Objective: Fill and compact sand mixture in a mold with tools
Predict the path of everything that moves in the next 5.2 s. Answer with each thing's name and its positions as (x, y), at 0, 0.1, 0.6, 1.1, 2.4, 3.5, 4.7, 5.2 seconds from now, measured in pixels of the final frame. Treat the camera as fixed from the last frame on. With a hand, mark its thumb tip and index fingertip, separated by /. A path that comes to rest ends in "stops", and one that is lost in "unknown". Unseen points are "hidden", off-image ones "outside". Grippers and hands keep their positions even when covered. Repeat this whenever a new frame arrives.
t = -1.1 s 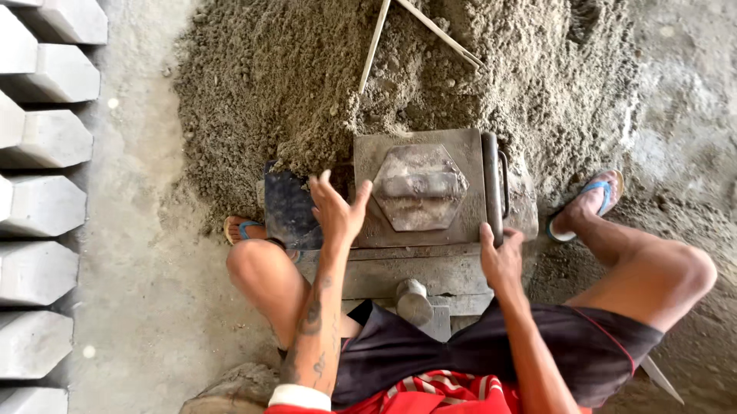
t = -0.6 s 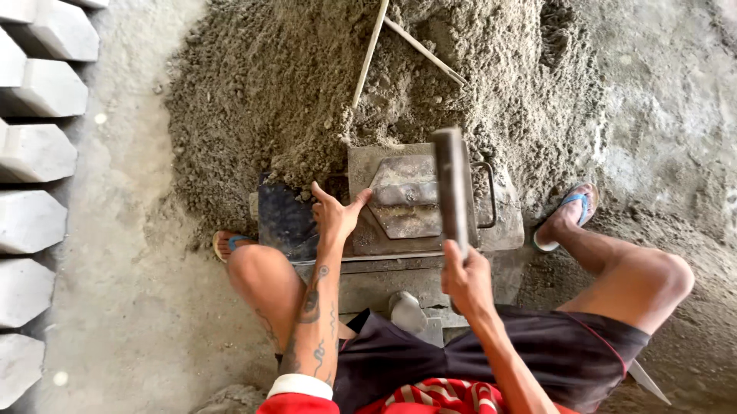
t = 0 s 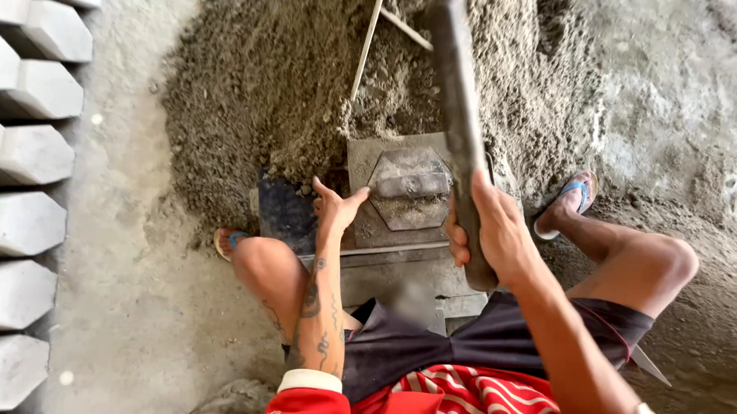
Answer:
metal rod: (463, 138) (484, 127) (443, 210) (452, 215) (424, 216) (437, 257) (527, 211) (513, 200)
left hand: (369, 188)/(314, 181) (368, 193)/(313, 183) (369, 193)/(317, 180) (368, 194)/(317, 182) (369, 196)/(340, 154) (369, 191)/(325, 163) (363, 191)/(324, 170) (361, 190)/(327, 173)
right hand: (477, 168)/(451, 212) (468, 199)/(449, 231) (444, 229)/(447, 262) (452, 232)/(452, 266) (423, 230)/(423, 263) (450, 290)/(458, 325) (531, 204)/(513, 237) (505, 227)/(516, 245)

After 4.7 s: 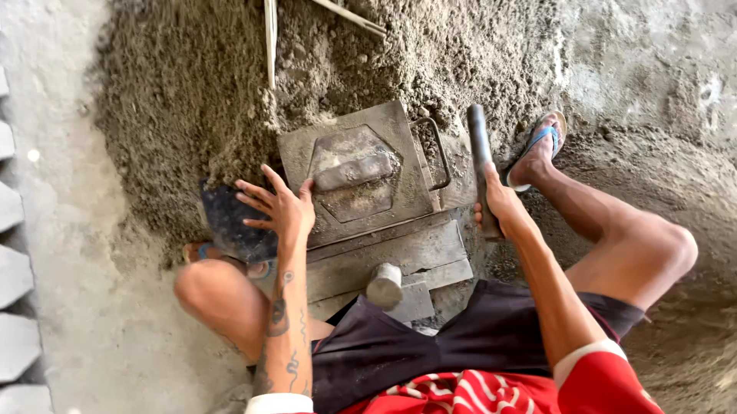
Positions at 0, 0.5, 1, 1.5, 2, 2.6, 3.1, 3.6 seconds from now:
metal rod: (484, 170) (473, 159) stops
square metal mold with handles: (355, 175) (355, 175) (355, 175) (355, 175) (358, 179) (395, 302) (398, 298) (394, 271)
hexagonal metal press lid: (355, 173) (355, 173) (355, 173) (355, 173) (355, 173) (396, 305) (400, 300) (414, 327)
left hand: (308, 182)/(262, 168) (307, 181)/(266, 170) (278, 204)/(262, 183) (238, 210)/(201, 203) (259, 184)/(276, 210) (301, 298)/(317, 316) (304, 296)/(313, 306) (317, 279)/(325, 288)
right hand: (486, 163)/(474, 200) (468, 190)/(484, 204) (472, 183)/(495, 199) (471, 192)/(495, 188) (425, 120)/(419, 130) (465, 246)/(461, 248) (465, 237)/(465, 247) (441, 236)/(441, 236)

